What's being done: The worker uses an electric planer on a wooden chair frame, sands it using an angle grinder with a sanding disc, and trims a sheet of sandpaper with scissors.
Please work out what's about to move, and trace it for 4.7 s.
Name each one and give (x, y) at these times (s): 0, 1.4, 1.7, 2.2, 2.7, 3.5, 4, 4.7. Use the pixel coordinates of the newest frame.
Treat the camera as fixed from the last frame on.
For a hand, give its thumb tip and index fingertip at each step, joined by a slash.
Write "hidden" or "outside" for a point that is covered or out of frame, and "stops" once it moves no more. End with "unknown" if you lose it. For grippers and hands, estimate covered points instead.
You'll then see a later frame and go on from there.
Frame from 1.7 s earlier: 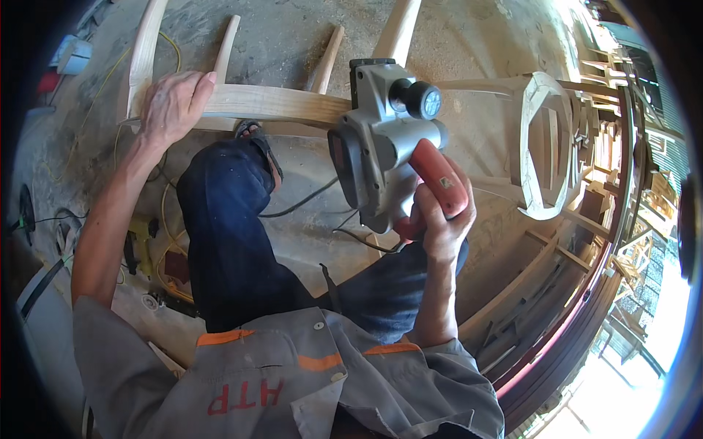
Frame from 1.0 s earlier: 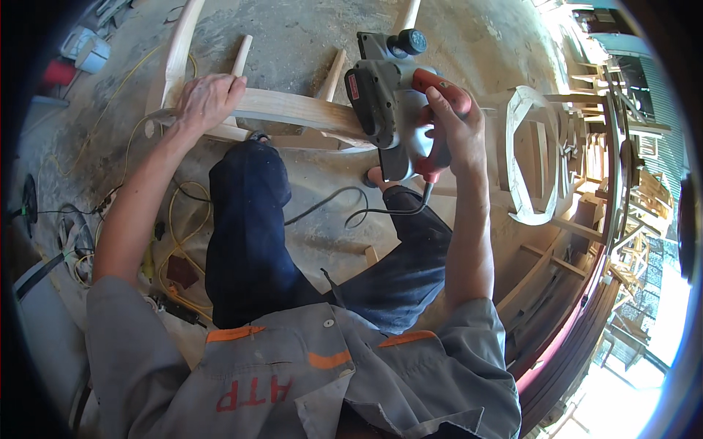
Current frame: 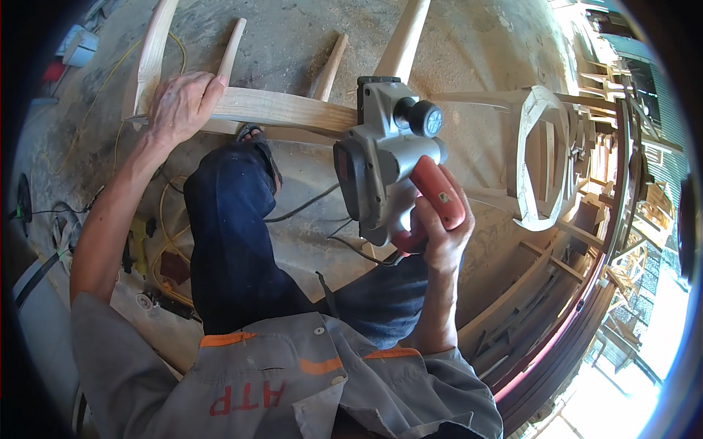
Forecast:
grey electric planer with red handle: (393, 162) (377, 154) (391, 144) (414, 209) (394, 166) (405, 108) (411, 109) (426, 137)
pale wooden chair frame: (280, 112) (267, 107) (269, 106) (278, 107) (274, 107) (266, 100) (273, 106) (265, 113)
left hand: (223, 77)/(209, 88) (225, 72)/(212, 85) (225, 69)/(210, 83) (223, 68)/(212, 80) (219, 72)/(208, 85) (232, 68)/(219, 86) (238, 66)/(226, 83) (199, 129)/(177, 97)
right hand: (419, 202)/(439, 170) (395, 170)/(418, 141) (431, 143)/(437, 123) (436, 226)/(455, 205) (423, 193)/(441, 168) (448, 98)/(450, 84) (448, 98)/(452, 89) (458, 125)/(458, 119)

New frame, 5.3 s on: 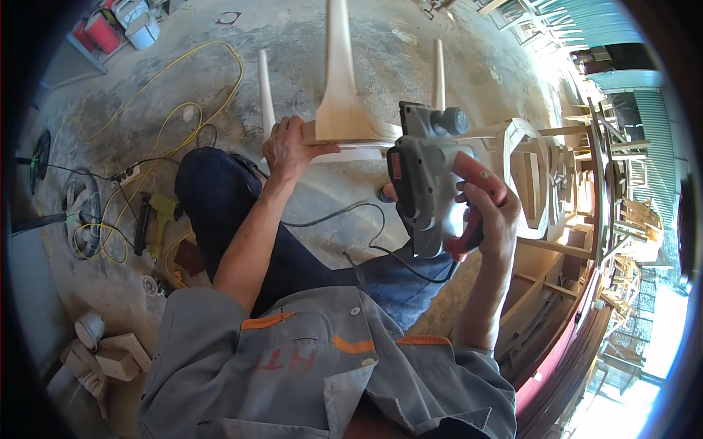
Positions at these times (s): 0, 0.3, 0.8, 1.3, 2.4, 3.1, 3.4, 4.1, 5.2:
grey electric planer with red handle: (434, 179) (403, 186) (339, 180) (311, 130) (338, 121) (348, 166) (336, 137) (362, 175) (395, 139)
pale wooden chair frame: (351, 130) (328, 138) (307, 132) (288, 138) (305, 131) (313, 135) (305, 130) (328, 133) (316, 132)
left hand: (333, 152)/(302, 125) (290, 66)/(288, 72) (260, 38)/(278, 49) (254, 38)/(275, 44) (280, 27)/(300, 33) (273, 20)/(288, 29) (273, 22)/(293, 30) (280, 18)/(300, 26) (260, 23)/(279, 36)
right hand: (472, 187)/(472, 173) (438, 198)/(445, 178) (367, 208)/(388, 179) (339, 132)/(360, 113) (373, 119)/(392, 103) (368, 198)/(395, 172) (369, 152)/(393, 131) (390, 199)/(412, 179) (425, 136)/(438, 129)

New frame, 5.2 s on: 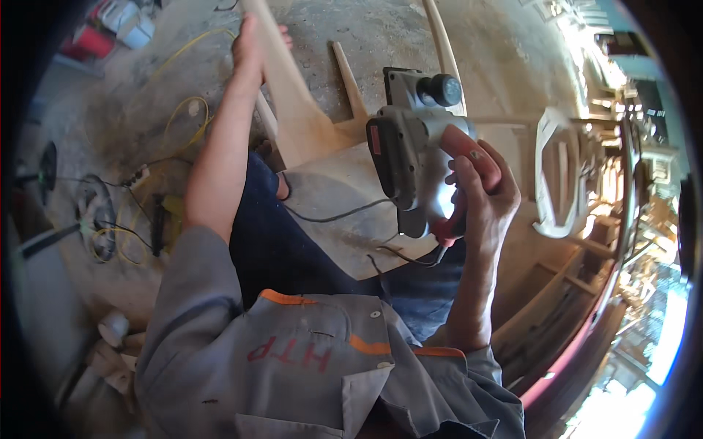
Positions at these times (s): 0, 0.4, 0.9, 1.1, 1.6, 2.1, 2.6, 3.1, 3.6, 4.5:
grey electric planer with red handle: (421, 151) (426, 178) (434, 174) (440, 180) (448, 181) (447, 179) (471, 196) (462, 160) (468, 130) (457, 112)
pale wooden chair frame: (330, 130) (328, 116) (345, 85) (357, 85) (374, 87) (376, 114) (406, 121) (406, 116) (389, 123) (390, 124)
left hand: (252, 13)/(278, 24) (263, 19)/(257, 26) (252, 16)/(238, 42) (258, 16)/(240, 39) (280, 22)/(272, 45) (355, 16)/(359, 23) (450, 12)/(445, 27) (448, 7)/(451, 26) (433, 7)/(439, 25) (437, 11)/(444, 31)
right hand: (457, 153)/(472, 138) (452, 184)/(461, 167) (434, 190)/(441, 179) (437, 193)/(442, 186) (451, 199)/(452, 184) (466, 199)/(472, 177) (487, 230)/(507, 212) (467, 204)/(499, 184) (506, 155)/(522, 136) (485, 135)/(510, 120)

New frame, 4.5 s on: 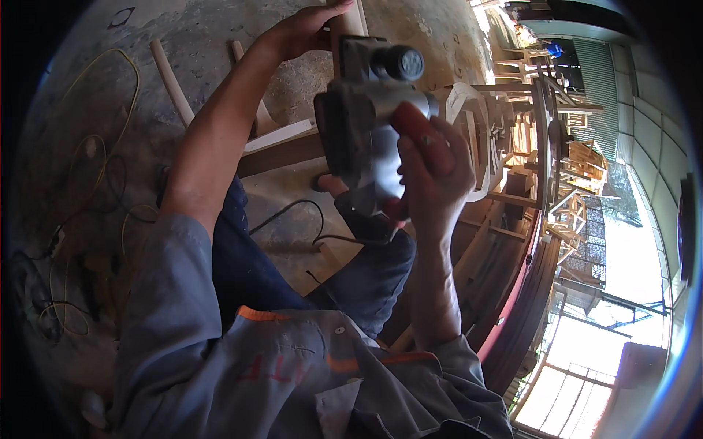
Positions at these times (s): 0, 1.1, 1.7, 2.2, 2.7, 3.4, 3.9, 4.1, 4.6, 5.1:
grey electric planer with red handle: (371, 123) (364, 162) (334, 143) (354, 161) (361, 174) (362, 219) (375, 244) (373, 225) (314, 218) (303, 223)
pale wooden chair frame: (294, 134) (303, 118) (338, 83) (332, 102) (322, 106) (305, 123) (327, 116) (303, 111) (268, 109) (297, 121)
left hand: (348, 4)/(352, 24) (355, 3)/(354, 17) (355, 3)/(352, 16) (348, 1)/(345, 21) (349, 8)/(343, 19) (340, 0)/(339, 21) (348, 22)/(316, 18) outside outside (358, 30)/(333, 32)
right hand: (404, 146)/(429, 125) (388, 206)/(403, 169) (363, 192)/(365, 150) (381, 210)/(381, 175) (386, 219)/(385, 184) (392, 264)/(392, 229) (394, 255)/(404, 231) (392, 224)/(394, 211) (321, 205)/(319, 202) (295, 217)/(298, 210)

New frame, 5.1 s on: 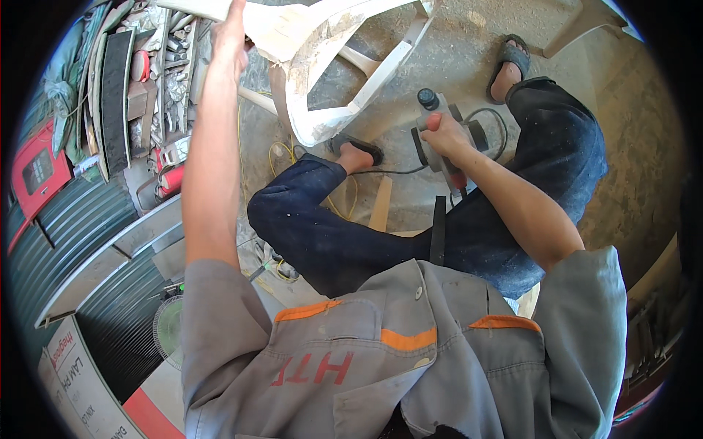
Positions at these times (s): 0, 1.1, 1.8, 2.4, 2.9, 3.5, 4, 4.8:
grey electric planer with red handle: (445, 137) (465, 104) (482, 113) (444, 120) (453, 122) (460, 126) (455, 129) (455, 129)
pale wooden chair frame: (330, 60) (338, 56) (331, 55) (337, 64) (335, 58) (326, 60) (345, 73) (313, 46)
left hand: outside/(254, 5) (231, 66)/(250, 82) (234, 63)/(250, 80) (238, 71)/(252, 79) (247, 63)/(255, 65) (249, 66)/(258, 70) (328, 156)/(300, 154) (181, 81)/(192, 93)
right hand: (424, 135)/(436, 124) (433, 73)/(444, 72) (444, 72)/(461, 73) (421, 106)/(432, 102) (440, 117)/(443, 108) (454, 121)/(464, 124) (366, 42)/outside outside

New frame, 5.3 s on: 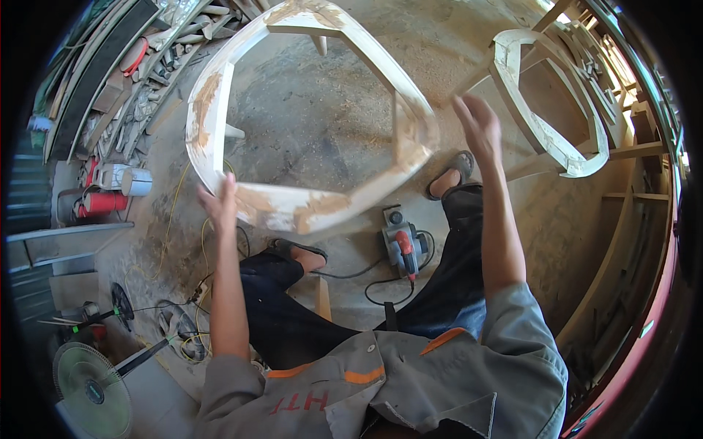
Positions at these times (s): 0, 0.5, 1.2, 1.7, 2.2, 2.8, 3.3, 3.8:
pale wooden chair frame: (310, 121) (285, 74) stops
left hand: (229, 171)/(203, 181) (263, 201)/(244, 192) (340, 341)/(291, 324) (332, 327)/(296, 306) (312, 243)/(290, 207) (313, 218)/(297, 187) (319, 214)/(303, 184) (321, 210)/(306, 174)
right hand: (456, 101)/(464, 98) (476, 223)/(481, 218) (455, 225)/(462, 219) (447, 219)/(458, 215) (433, 229)/(443, 231) (463, 259)/(464, 251) (468, 269)/(471, 260) (443, 380)/(463, 376)

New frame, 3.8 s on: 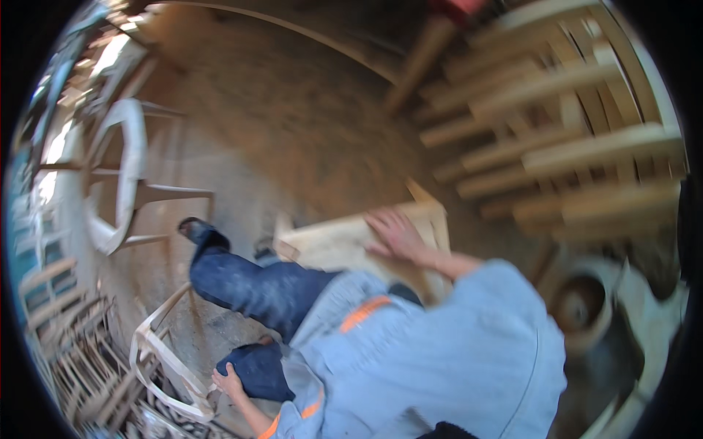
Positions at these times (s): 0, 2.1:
left hand: (227, 363)/(212, 368) (107, 215)/(94, 231)
right hand: (369, 248)/(370, 216) (194, 262)/(205, 254)

